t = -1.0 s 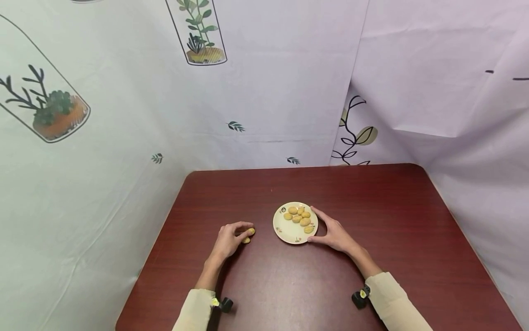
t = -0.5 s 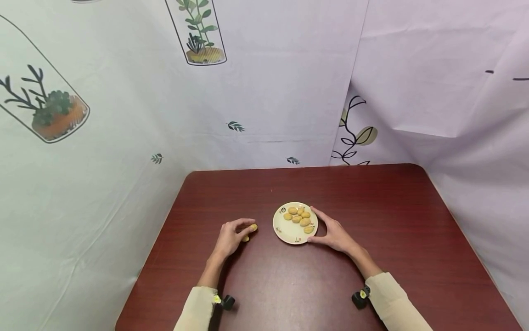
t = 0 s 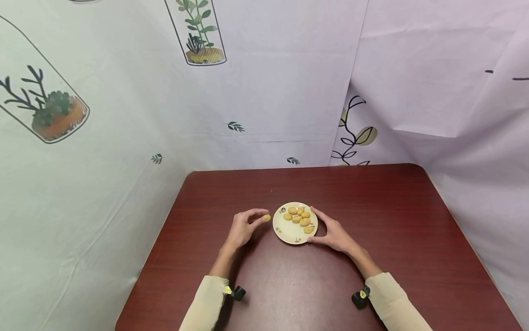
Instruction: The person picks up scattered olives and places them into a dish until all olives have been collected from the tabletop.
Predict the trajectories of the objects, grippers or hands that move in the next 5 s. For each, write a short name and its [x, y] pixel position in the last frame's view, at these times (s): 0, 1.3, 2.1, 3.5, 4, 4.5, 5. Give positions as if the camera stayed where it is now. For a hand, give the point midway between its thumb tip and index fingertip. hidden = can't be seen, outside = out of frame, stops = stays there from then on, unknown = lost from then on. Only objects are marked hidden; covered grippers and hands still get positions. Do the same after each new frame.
yellow olive: [266, 218] [294, 221] [297, 225] stops
left hand: [264, 218] [291, 222] [297, 227] [297, 229] [285, 222] [265, 218] [244, 224]

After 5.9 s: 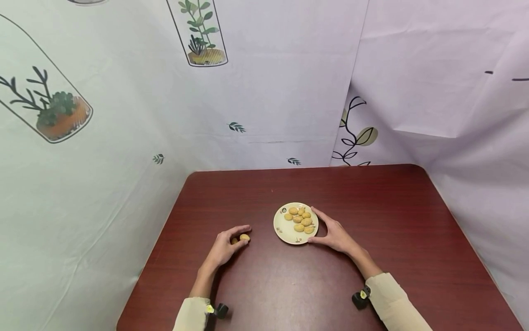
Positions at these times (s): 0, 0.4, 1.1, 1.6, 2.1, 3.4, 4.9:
yellow olive: [245, 237] [244, 237] [244, 236] [244, 233] [249, 226] [276, 214] [289, 222]
left hand: [245, 237] [245, 238] [243, 238] [242, 234] [248, 227] [275, 215] [289, 224]

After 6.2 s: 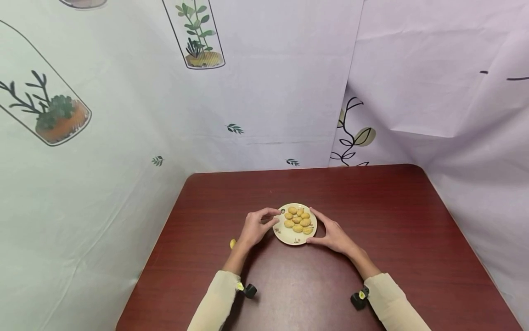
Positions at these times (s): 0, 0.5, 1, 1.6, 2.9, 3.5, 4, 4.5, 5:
yellow olive: [233, 244] [233, 244] [233, 244] [231, 247] [238, 234] [257, 218] [273, 220] [282, 224] [287, 228]
left hand: [276, 219] [253, 221] [234, 233] [228, 242] [235, 234] [254, 219] [271, 221] [281, 226] [285, 230]

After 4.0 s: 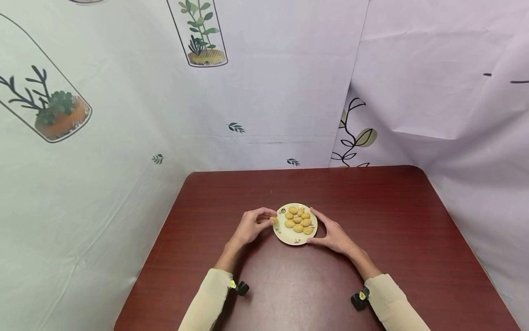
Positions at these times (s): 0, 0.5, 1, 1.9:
yellow olive: [274, 220] [283, 224] [288, 228] [290, 230]
left hand: [272, 221] [282, 226] [286, 230] [287, 232]

